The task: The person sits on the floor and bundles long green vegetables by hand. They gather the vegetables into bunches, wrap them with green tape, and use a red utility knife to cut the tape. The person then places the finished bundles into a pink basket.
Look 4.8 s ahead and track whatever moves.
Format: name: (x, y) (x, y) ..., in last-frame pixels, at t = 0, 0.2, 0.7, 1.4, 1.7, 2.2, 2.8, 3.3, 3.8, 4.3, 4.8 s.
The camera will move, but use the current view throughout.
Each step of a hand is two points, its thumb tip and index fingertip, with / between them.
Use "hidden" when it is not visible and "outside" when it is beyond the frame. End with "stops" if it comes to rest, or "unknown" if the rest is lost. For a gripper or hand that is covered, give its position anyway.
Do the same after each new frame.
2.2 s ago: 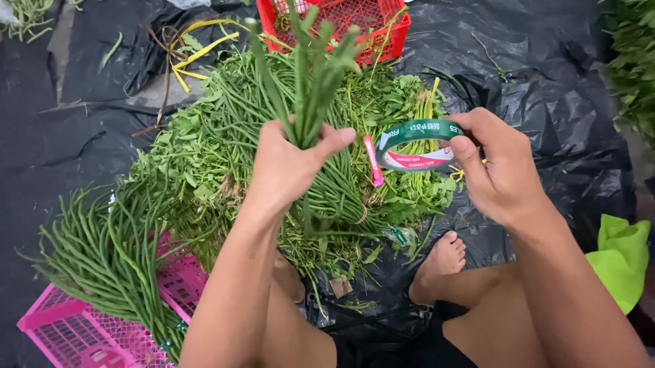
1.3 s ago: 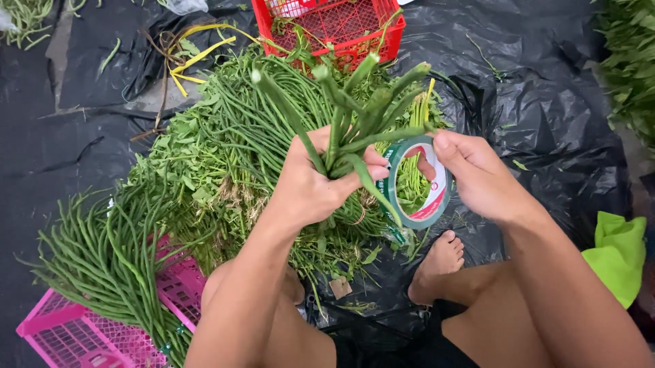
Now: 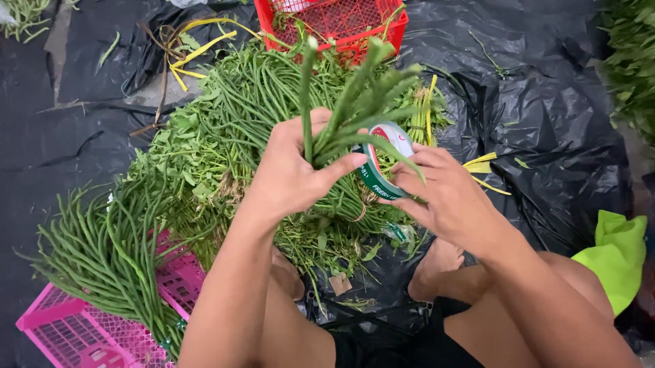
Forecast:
bunch of long green beans: (327, 133) (317, 129) (313, 122) (299, 110) (286, 104) (255, 112) (328, 170) (320, 165) (284, 107) (351, 136) (404, 169)
roll of green tape: (387, 162) (384, 162) (392, 159) (407, 180) (409, 182) (387, 205) (389, 209) (379, 218) (399, 186) (417, 166) (447, 155)
left hand: (359, 163)/(363, 139) (351, 147)/(352, 143) (349, 142)/(345, 140) (340, 145)/(325, 137) (330, 131)/(316, 133) (315, 146)/(294, 135) (372, 213)/(369, 181) (360, 202)/(348, 179) (322, 116)/(310, 137) (376, 155)/(368, 154) (402, 200)/(398, 181)
right hand: (395, 207)/(398, 190) (400, 210)/(396, 191) (407, 206)/(398, 187) (411, 226)/(422, 217) (412, 231)/(418, 217) (387, 230)/(406, 145) (386, 198)/(364, 189) (378, 202)/(354, 196) (392, 184)/(388, 175) (406, 161)/(418, 133) (396, 161)/(458, 130)

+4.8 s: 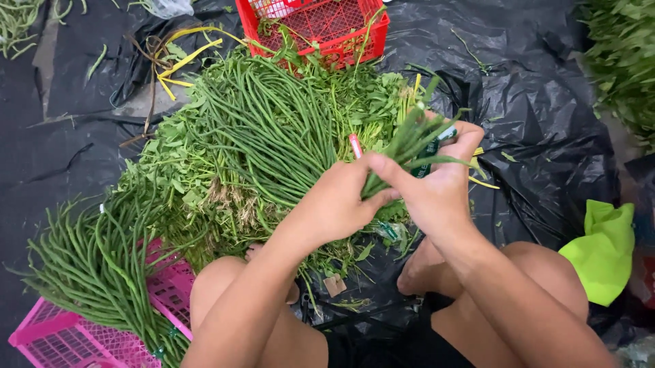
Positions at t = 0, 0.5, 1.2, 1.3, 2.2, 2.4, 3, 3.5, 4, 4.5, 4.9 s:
bunch of long green beans: (387, 169) (398, 161) (362, 142) (365, 143) (360, 141) (338, 139) (346, 141) (339, 140) (345, 134) (351, 138) (349, 128)
roll of green tape: (428, 153) (445, 147) (388, 168) (388, 168) (388, 179) (394, 181) (406, 169) (403, 172) (399, 172) (399, 169) (399, 166)
left hand: (387, 199)/(382, 181) (401, 194)/(388, 182) (361, 165)/(354, 161) (360, 168)/(357, 164) (361, 154)/(355, 154) (367, 144)/(361, 155) (380, 171)/(370, 162) (362, 162)/(359, 166) (349, 157)/(338, 170) (353, 155)/(334, 179) (346, 147)/(349, 142)
right hand: (378, 161)/(437, 128) (407, 131)/(463, 110) (386, 156)/(378, 150) (383, 159)/(373, 155) (383, 151)/(385, 162) (390, 147)/(394, 158) (386, 150)/(384, 163) (382, 162)/(377, 168) (376, 169)/(393, 109) (381, 163)/(367, 164) (379, 158)/(370, 162)

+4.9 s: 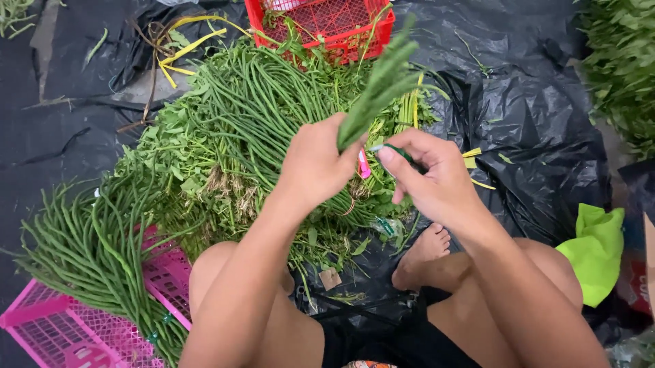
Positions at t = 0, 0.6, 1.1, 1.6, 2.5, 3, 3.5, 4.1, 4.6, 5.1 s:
bunch of long green beans: (356, 123) (372, 126) (378, 125) (385, 129) (390, 126) (389, 123) (375, 121) (378, 120) (378, 123) (390, 125)
roll of green tape: (405, 162) (393, 161) (392, 162) (401, 173) (408, 159) (401, 182) (398, 177) (410, 153) (404, 171) (402, 180)
left hand: (353, 141)/(356, 136) (365, 149)/(357, 140) (371, 149)/(367, 131) (376, 158)/(377, 140) (375, 159)/(382, 108) (367, 155)/(381, 102) (361, 142)/(366, 95) (363, 145)/(370, 98) (365, 146)/(364, 101) (372, 158)/(374, 110)
right hand: (386, 153)/(377, 157) (371, 142)/(370, 152) (376, 135)/(374, 152) (382, 140)/(382, 156) (384, 137)/(384, 154) (394, 135)/(386, 153) (401, 143)/(379, 146) (391, 140)/(379, 139) (386, 140)/(391, 155) (385, 140)/(391, 155)

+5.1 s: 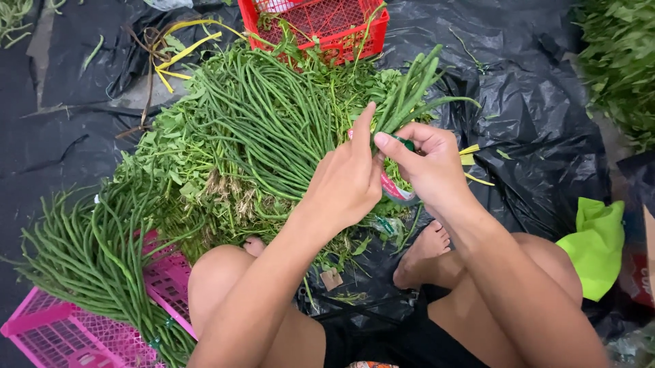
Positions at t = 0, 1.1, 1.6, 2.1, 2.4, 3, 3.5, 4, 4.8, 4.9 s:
bunch of long green beans: (385, 123) (375, 119) (374, 116) (382, 120) (379, 124) (367, 112) (369, 108) (369, 119) (380, 133) (381, 134)
roll of green tape: (399, 178) (394, 189) (391, 187) (394, 181) (391, 193) (387, 185) (384, 189) (375, 187) (380, 174) (380, 174)
left hand: (368, 156)/(369, 108) (353, 131)/(360, 108) (348, 130)/(361, 106) (365, 135)/(370, 110) (372, 139)/(371, 112) (353, 121)/(357, 103) (350, 115)/(358, 101) (348, 117)/(361, 120) (363, 133)/(365, 152) (365, 137)/(367, 152)
right hand: (381, 138)/(388, 153) (399, 119)/(373, 143) (385, 141)/(371, 137) (386, 133)/(380, 144) (387, 135)/(377, 144) (386, 142)/(391, 114) (381, 146)/(389, 117) (389, 136)/(377, 138) (375, 144)/(371, 139) (378, 144)/(373, 142)

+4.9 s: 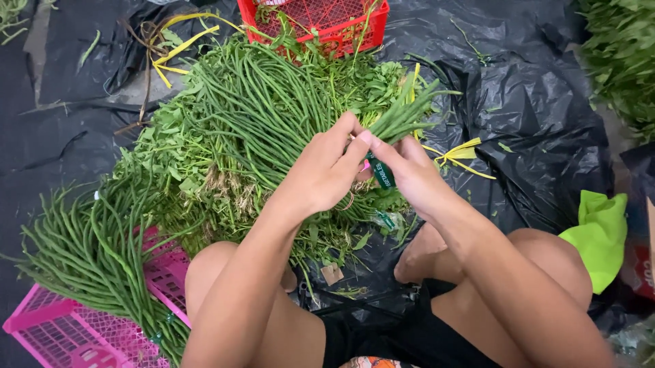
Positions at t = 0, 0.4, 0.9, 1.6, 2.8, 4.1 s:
bunch of long green beans: (381, 131) (371, 141) (371, 136) (386, 149) (385, 177) (357, 156)
roll of green tape: (381, 172) (382, 174) (382, 171) (391, 117) (399, 122) (391, 102)
left hand: (364, 134)/(367, 149) (368, 158)/(364, 150) (364, 142)/(365, 144) (377, 161)/(369, 151) (382, 185)/(386, 175) (365, 142)/(362, 135)
right hand: (378, 141)/(373, 139) (374, 144)/(371, 134) (374, 133)/(370, 129) (518, 81)/(408, 97) (413, 91)/(411, 93) (410, 107)/(431, 108)

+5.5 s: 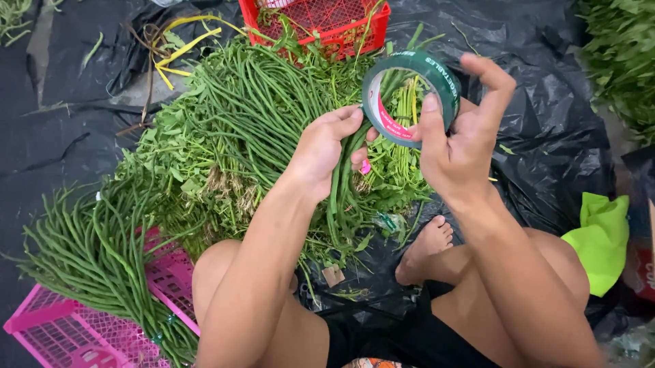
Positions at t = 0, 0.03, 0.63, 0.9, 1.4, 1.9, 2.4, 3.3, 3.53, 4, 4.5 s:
bunch of long green beans: (353, 143) (353, 143) (314, 111) (317, 113) (335, 125) (324, 130) (323, 131) (296, 97) (306, 97) (320, 106) (290, 93)
roll of green tape: (410, 99) (411, 99) (387, 134) (409, 146) (380, 150) (344, 156) (334, 176) (312, 142) (316, 143) (328, 153) (310, 139)
red utility knife: (365, 166) (365, 166) (365, 166) (365, 166) (365, 166) (365, 166) (366, 152) (396, 114) (359, 139) (336, 141) (360, 122)
left hand: (356, 114)/(372, 115) (352, 112)/(367, 116) (318, 91)/(329, 95) (309, 90)/(334, 102) (347, 144)/(341, 124) (339, 139)/(335, 127) (335, 142)/(325, 121) (293, 108)/(293, 90) (302, 111)/(306, 91) (315, 119)/(317, 94) (290, 103)/(293, 85)
right hand: (430, 103)/(470, 61) (430, 103)/(468, 60) (399, 144)/(397, 125) (396, 151)/(400, 133) (350, 176)/(367, 155) (384, 178)/(389, 164) (372, 177)/(371, 183) (442, 126)/(436, 124) (402, 150)/(396, 126) (389, 151)/(383, 128) (410, 152)/(403, 148)

